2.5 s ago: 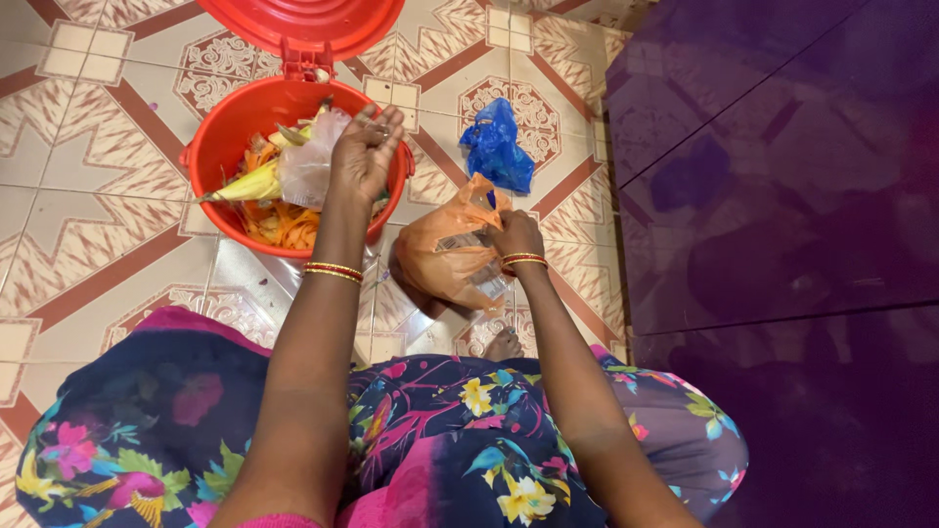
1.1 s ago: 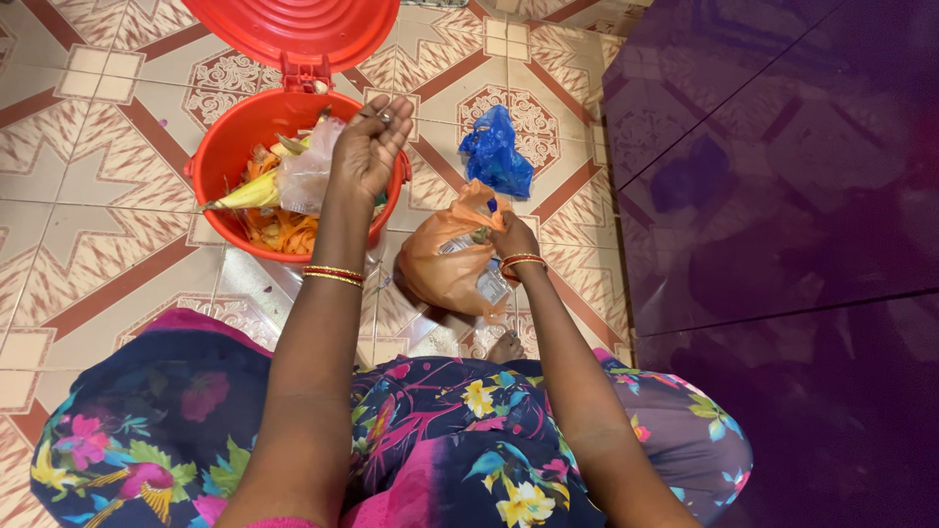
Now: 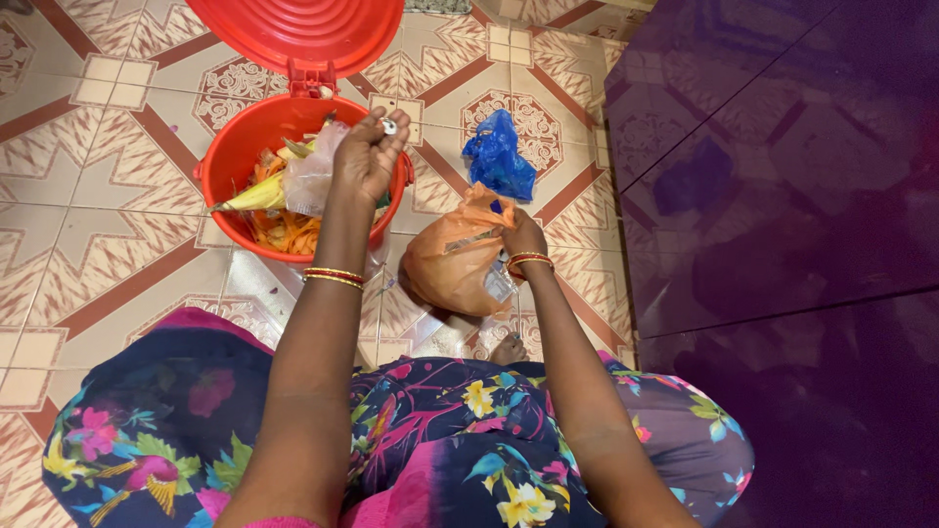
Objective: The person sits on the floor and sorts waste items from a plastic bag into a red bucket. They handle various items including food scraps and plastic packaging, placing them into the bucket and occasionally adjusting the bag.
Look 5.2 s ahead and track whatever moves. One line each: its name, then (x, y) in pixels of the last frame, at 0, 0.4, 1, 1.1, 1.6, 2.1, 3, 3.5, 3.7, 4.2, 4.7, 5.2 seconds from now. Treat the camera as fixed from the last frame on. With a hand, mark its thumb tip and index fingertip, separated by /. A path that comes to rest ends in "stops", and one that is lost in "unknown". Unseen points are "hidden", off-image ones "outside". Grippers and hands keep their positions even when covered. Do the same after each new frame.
orange plastic carry bag: (456, 258) (460, 259) (468, 262) (467, 263) (472, 246) (507, 206) (475, 259) (466, 255) (468, 254) (466, 250) (466, 250) (473, 260)
small silver foil piece: (389, 128) (438, 131) (392, 120) (396, 131) hidden hidden (461, 144) (454, 170) (452, 179) (447, 199) (456, 188) hidden
left hand: (381, 127)/(383, 111) (427, 132)/(431, 123) (389, 132)/(393, 117) (397, 144)/(401, 127) (477, 209)/(469, 209) (452, 178)/(447, 184) (459, 158)/(471, 133) (461, 209)/(452, 213) (454, 260)/(438, 243) (440, 200)/(450, 195) (453, 195)/(454, 197) (473, 213)/(477, 209)
right hand: (499, 229)/(505, 214) (496, 241)/(509, 226) (506, 234)/(512, 226) (501, 229)/(500, 221) (511, 202)/(508, 197) (570, 177)/(570, 185) (521, 216)/(521, 229) (507, 211)/(509, 217) (496, 212)/(500, 218) (505, 209)/(510, 214) (500, 220)/(510, 222) (495, 212)/(491, 206)

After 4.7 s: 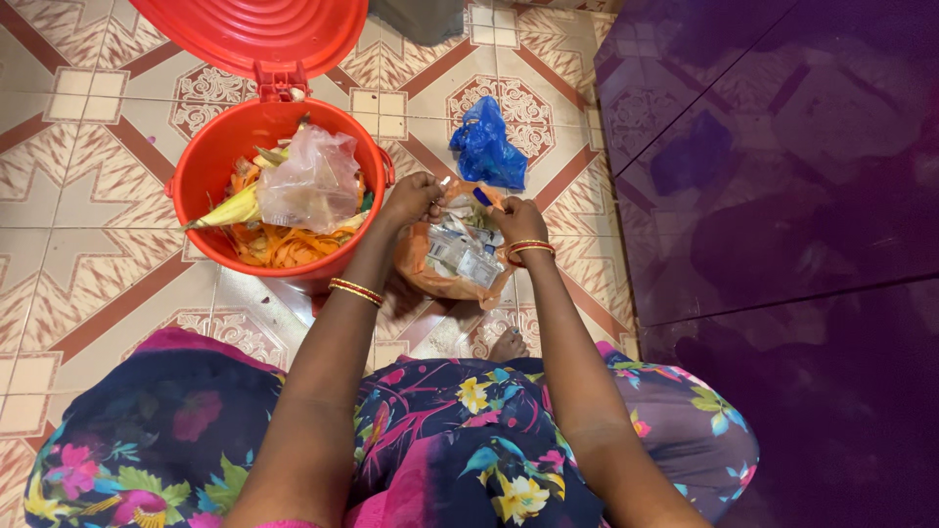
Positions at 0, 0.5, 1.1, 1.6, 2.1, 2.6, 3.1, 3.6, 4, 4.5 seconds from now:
small silver foil piece: (443, 182) hidden hidden hidden (491, 191) hidden hidden hidden hidden hidden
left hand: (441, 189)/(442, 191) (462, 207)/(466, 202) (440, 177)/(448, 173) (483, 197)/(489, 188) (481, 192)/(488, 188) (458, 232)/(429, 216) (464, 226)/(444, 200) (477, 217)/(464, 200) (486, 193)/(481, 181) (481, 220)/(471, 212)
right hand: (490, 212)/(502, 214) (484, 205)/(481, 198) (501, 201)/(500, 194) (500, 181)/(479, 186) (493, 187)/(486, 185) (512, 192)/(513, 197) (478, 240)/(490, 238) (472, 221)/(471, 224) (487, 199)/(483, 196) (481, 223)/(477, 220)

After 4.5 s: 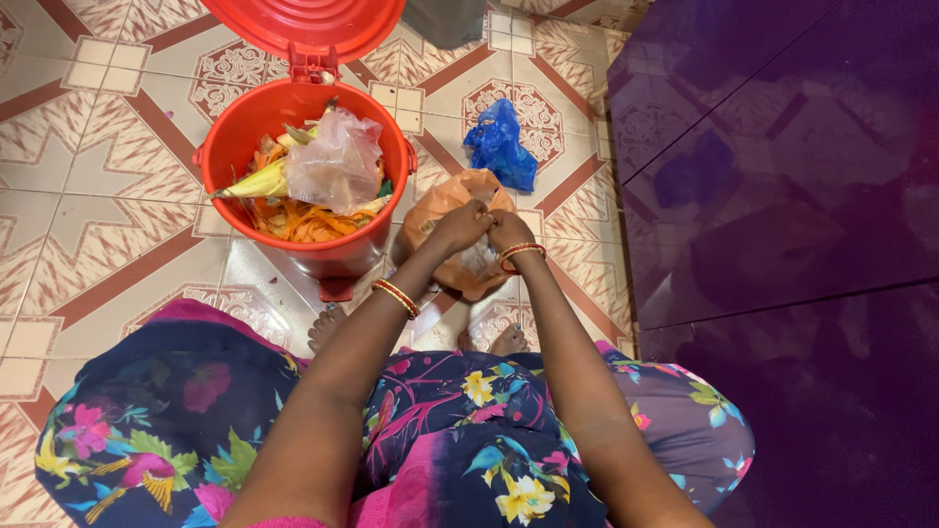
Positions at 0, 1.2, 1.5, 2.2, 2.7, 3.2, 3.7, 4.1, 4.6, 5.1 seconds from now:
orange plastic carry bag: (461, 235) (465, 233) (478, 238) (473, 234) (477, 235) (478, 226) (474, 222) (470, 228) (481, 241) (468, 231)
left hand: (491, 217)/(481, 210) (494, 228)/(477, 209) (505, 197)/(504, 170) (477, 191)/(480, 188) (462, 196)/(464, 202) (440, 182)/(436, 197) (442, 180)/(439, 181) (479, 224)/(477, 208) (473, 253)/(469, 248) (457, 185)/(454, 176)
right hand: (489, 221)/(485, 218) (484, 231)/(480, 235) (504, 198)/(497, 204) (497, 234)/(513, 223) (481, 246)/(493, 239) (534, 203)/(537, 208) (533, 200)/(533, 209) (513, 187)/(518, 203) (540, 161)/(534, 179) (532, 198)/(532, 213)

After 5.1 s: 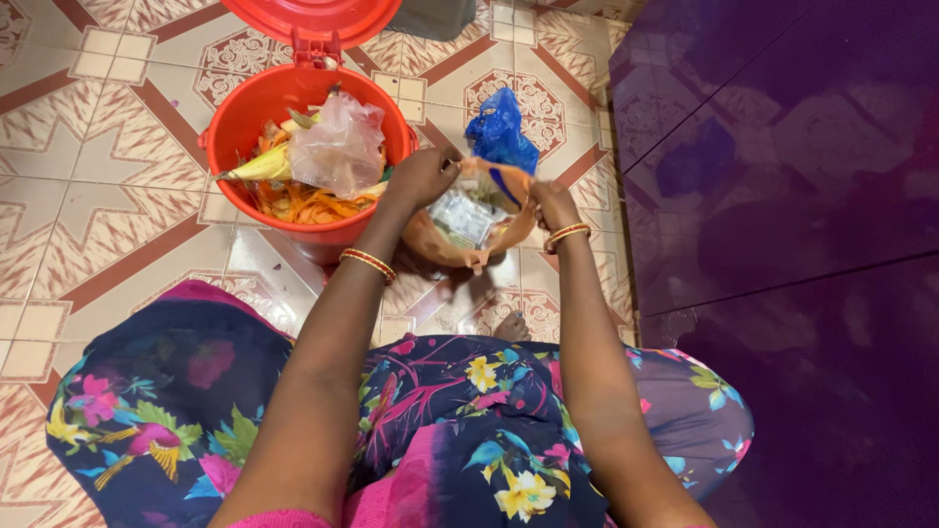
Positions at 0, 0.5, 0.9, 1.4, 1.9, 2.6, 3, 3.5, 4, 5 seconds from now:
small silver foil piece: hidden (540, 193) (503, 169) (499, 160) (498, 156) (547, 132) outside hidden hidden hidden
left hand: (459, 167)/(456, 159) (459, 161)/(457, 155) (506, 183)/(502, 163) (496, 161)/(495, 155) (482, 150)/(480, 151) (431, 123)/(432, 130) (354, 113)/(363, 116) (316, 92)/(327, 93) (315, 93)/(327, 95) (476, 256)/(464, 217)
right hand: (532, 182)/(532, 198) (545, 191)/(542, 172) (518, 169)/(511, 153) (508, 166)/(503, 158) (510, 159)/(507, 153) (555, 128)/(552, 135) (596, 9)/(587, 9) outside outside (487, 247)/(506, 223)

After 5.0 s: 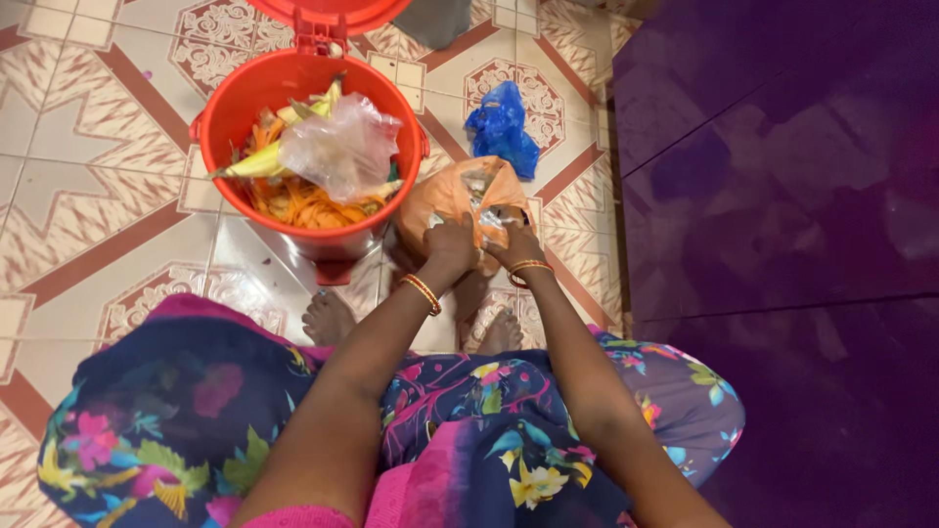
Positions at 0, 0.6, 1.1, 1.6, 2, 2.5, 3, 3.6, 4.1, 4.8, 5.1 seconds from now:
orange plastic carry bag: (464, 213) (460, 215) (505, 209) (492, 207) (464, 232) (506, 193) (500, 204) (555, 199) (571, 212) (483, 199) (470, 211)
red lidded bucket of peels: (310, 153) (310, 153) (310, 153) (310, 153) (310, 153) (310, 153) (310, 153) (310, 153) (310, 153) (209, 134) (170, 154)
clear crumpled plastic bag: (340, 147) (340, 147) (340, 147) (340, 147) (340, 147) (340, 147) (356, 143) (511, 111) (443, 231) (354, 215) (354, 215)
left hand: (478, 258)/(465, 217) (490, 213)/(496, 211) (479, 147)/(469, 141) (526, 197)/(527, 187) (519, 195)/(522, 170) (475, 159)/(472, 130) (336, 126)/(329, 108) (462, 124)/(450, 111) (450, 170)/(436, 150) (366, 150)/(355, 151) (494, 194)/(493, 185)
right hand: (486, 245)/(505, 220) (479, 220)/(480, 210) (572, 168)/(573, 172) (542, 157)/(539, 171) (522, 160)/(513, 171) (558, 170)/(567, 178) (542, 189)/(551, 193) (660, 160)/(657, 168) (633, 163)/(632, 177) (546, 179)/(547, 187) (523, 198)/(532, 205)

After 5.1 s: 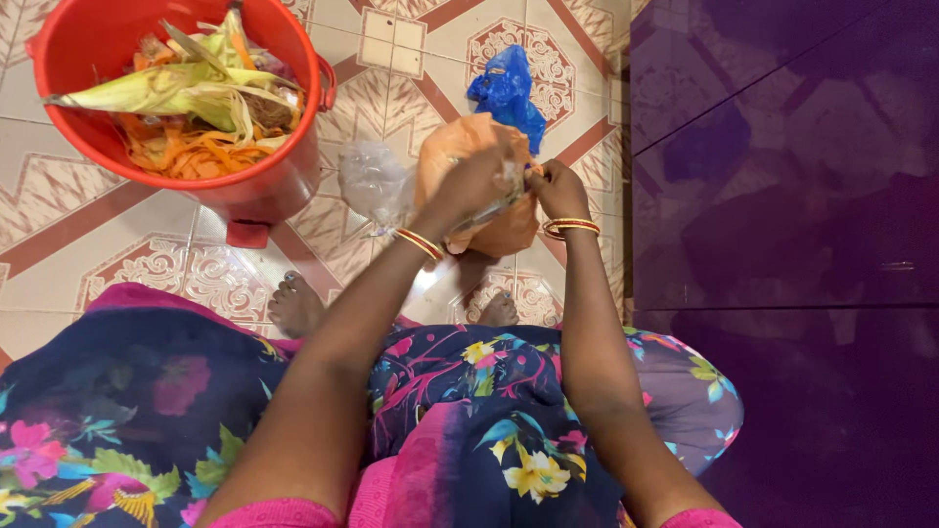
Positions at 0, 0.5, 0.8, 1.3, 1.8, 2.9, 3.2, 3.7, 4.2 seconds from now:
orange plastic carry bag: (475, 185) (487, 188) (486, 180) (511, 192) (489, 204) (483, 220) (477, 208) (503, 181) (561, 178)
red lidded bucket of peels: (182, 92) (182, 92) (182, 92) (182, 92) (182, 92) (182, 92) (182, 92) (205, 113) (277, 129)
clear packet with yellow-green label: (507, 189) (499, 195) (491, 196) (470, 99) (369, 88) (426, 140) (427, 147) (395, 174) (395, 174)
left hand: (501, 169)/(500, 159) (499, 210)/(467, 175) (465, 214)/(462, 187) (454, 106)/(452, 97) (359, 89)/(331, 74) (403, 140)/(382, 131) (438, 130)/(432, 116) (337, 121)/(329, 118) (397, 136)/(393, 130)
right hand: (531, 175)/(538, 183) (549, 192)/(558, 192) (553, 192)/(564, 197) (564, 172)/(576, 172) (564, 164)/(567, 161) (547, 168)/(549, 172) (543, 155)/(544, 160) (634, 130)/(623, 120) (687, 76)/(666, 64)

